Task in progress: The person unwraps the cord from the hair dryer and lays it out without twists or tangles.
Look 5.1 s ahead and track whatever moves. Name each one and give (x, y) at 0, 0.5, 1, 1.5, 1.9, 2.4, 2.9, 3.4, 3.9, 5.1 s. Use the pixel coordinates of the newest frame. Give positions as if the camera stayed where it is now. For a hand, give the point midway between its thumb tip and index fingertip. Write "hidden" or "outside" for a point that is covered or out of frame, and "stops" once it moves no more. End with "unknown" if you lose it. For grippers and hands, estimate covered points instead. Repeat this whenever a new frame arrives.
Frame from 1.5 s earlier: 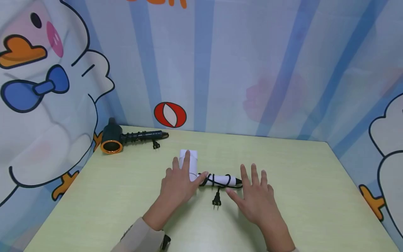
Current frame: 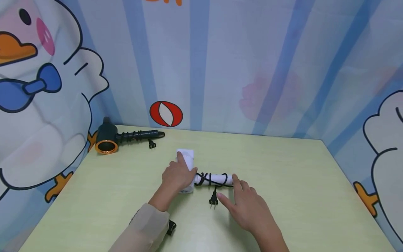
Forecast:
right hand: (224, 179) (223, 184) (214, 193) (210, 195) (211, 194) (214, 194) (214, 193) (215, 193) (215, 192) (225, 177)

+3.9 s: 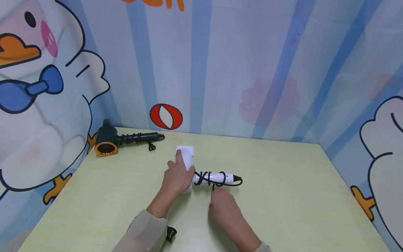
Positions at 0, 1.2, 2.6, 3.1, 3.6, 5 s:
white hair dryer with black cord: (195, 176) (192, 174) (189, 182) (188, 183) (189, 183) (182, 178)
left hand: (186, 155) (183, 154) (183, 157) (183, 159) (184, 158) (177, 154)
right hand: (215, 194) (224, 180) (236, 169) (235, 168) (236, 167) (235, 171)

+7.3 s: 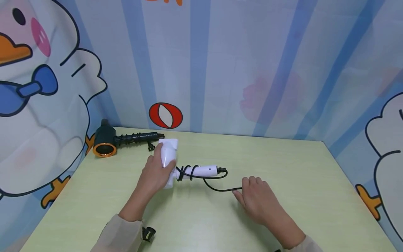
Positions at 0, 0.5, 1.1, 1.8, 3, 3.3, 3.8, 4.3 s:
white hair dryer with black cord: (178, 171) (178, 172) (179, 173) (179, 176) (180, 180) stops
right hand: (238, 188) (241, 186) (243, 181) (245, 174) (243, 163) stops

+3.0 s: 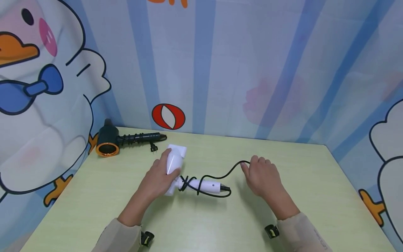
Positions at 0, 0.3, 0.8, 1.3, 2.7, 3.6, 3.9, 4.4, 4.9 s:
right hand: (245, 165) (245, 163) (246, 161) (247, 163) (244, 179) (241, 185) (242, 184) (244, 183) (246, 179)

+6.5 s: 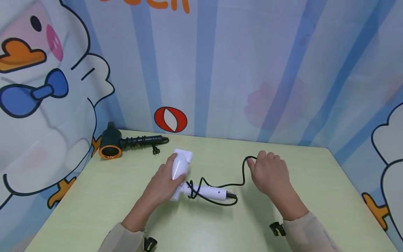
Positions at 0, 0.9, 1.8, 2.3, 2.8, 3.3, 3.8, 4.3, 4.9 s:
white hair dryer with black cord: (187, 186) (185, 185) (183, 183) (181, 182) stops
left hand: (182, 161) (180, 161) (177, 159) (176, 158) (175, 159) stops
right hand: (252, 162) (253, 163) (255, 171) (252, 177) (256, 179) (260, 183) (267, 187) (269, 188) (279, 192)

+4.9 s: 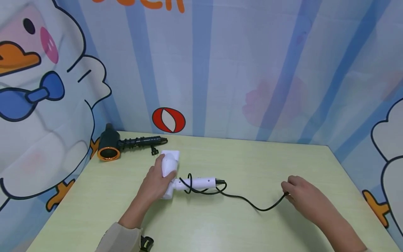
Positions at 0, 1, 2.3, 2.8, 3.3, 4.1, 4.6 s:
right hand: (278, 191) (290, 186) (279, 176) (258, 167) (242, 168) (231, 188) (231, 185)

